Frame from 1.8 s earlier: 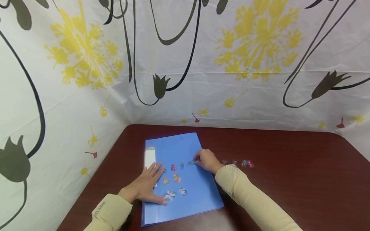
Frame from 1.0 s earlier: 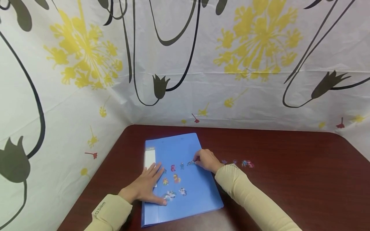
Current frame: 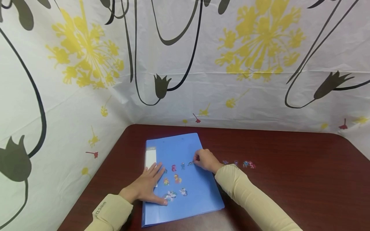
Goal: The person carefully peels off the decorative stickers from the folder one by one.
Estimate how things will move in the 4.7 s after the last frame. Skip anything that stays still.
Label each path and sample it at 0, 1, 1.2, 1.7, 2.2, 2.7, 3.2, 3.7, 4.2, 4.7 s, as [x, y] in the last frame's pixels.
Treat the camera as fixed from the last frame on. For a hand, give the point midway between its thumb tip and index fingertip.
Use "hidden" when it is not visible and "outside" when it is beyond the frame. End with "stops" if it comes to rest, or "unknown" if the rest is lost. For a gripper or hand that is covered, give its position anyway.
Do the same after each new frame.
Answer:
wide blue winged pony sticker: [191, 164] [191, 163] [191, 164] [194, 159] [216, 158] [235, 159] [249, 162] [262, 163] [265, 165] [265, 166]
right hand: [198, 162] [198, 161] [198, 162] [201, 158] [222, 155] [241, 156] [256, 160] [269, 163] [273, 164] [274, 166]

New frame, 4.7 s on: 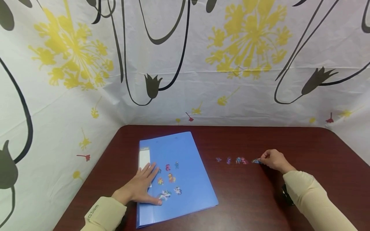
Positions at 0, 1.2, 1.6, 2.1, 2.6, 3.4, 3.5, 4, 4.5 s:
right hand: [265, 161] [238, 153] [207, 154] [188, 160] [181, 161] stops

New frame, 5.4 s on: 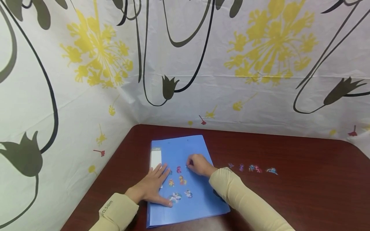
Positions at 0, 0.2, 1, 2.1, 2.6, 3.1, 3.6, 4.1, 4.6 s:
small teal pony sticker: [188, 169] [188, 169] [189, 168] [218, 166] [229, 169] [233, 174] stops
right hand: [191, 166] [192, 166] [194, 165] [223, 163] [234, 165] [238, 170] stops

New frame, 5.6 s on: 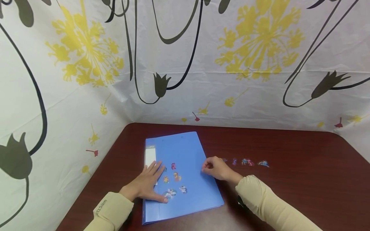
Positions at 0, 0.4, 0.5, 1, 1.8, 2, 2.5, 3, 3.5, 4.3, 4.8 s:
right hand: [206, 170] [199, 173] [197, 175] [187, 183] [185, 186] [185, 186] [185, 186] [184, 187] [184, 187] [187, 187] [191, 183]

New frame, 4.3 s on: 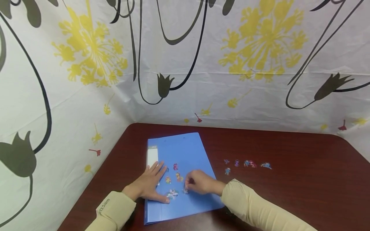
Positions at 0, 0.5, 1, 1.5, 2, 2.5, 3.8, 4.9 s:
small white and purple pony sticker: [186, 191] [189, 187] [209, 180] [230, 173] [239, 174] [239, 174] hidden [238, 174]
right hand: [190, 188] [193, 184] [214, 177] [236, 171] [245, 172] [245, 172] [230, 165] [181, 163]

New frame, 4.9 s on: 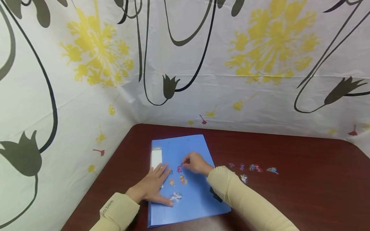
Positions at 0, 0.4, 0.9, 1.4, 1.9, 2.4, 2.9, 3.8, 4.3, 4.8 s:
pink pony sticker: [180, 169] [179, 169] [179, 169] [179, 169] [179, 169] [180, 169] [180, 169] [212, 178] [240, 177] [253, 178]
right hand: [186, 165] [184, 166] [184, 166] [184, 167] [184, 167] [184, 168] [186, 167] [216, 176] [244, 173] [258, 175]

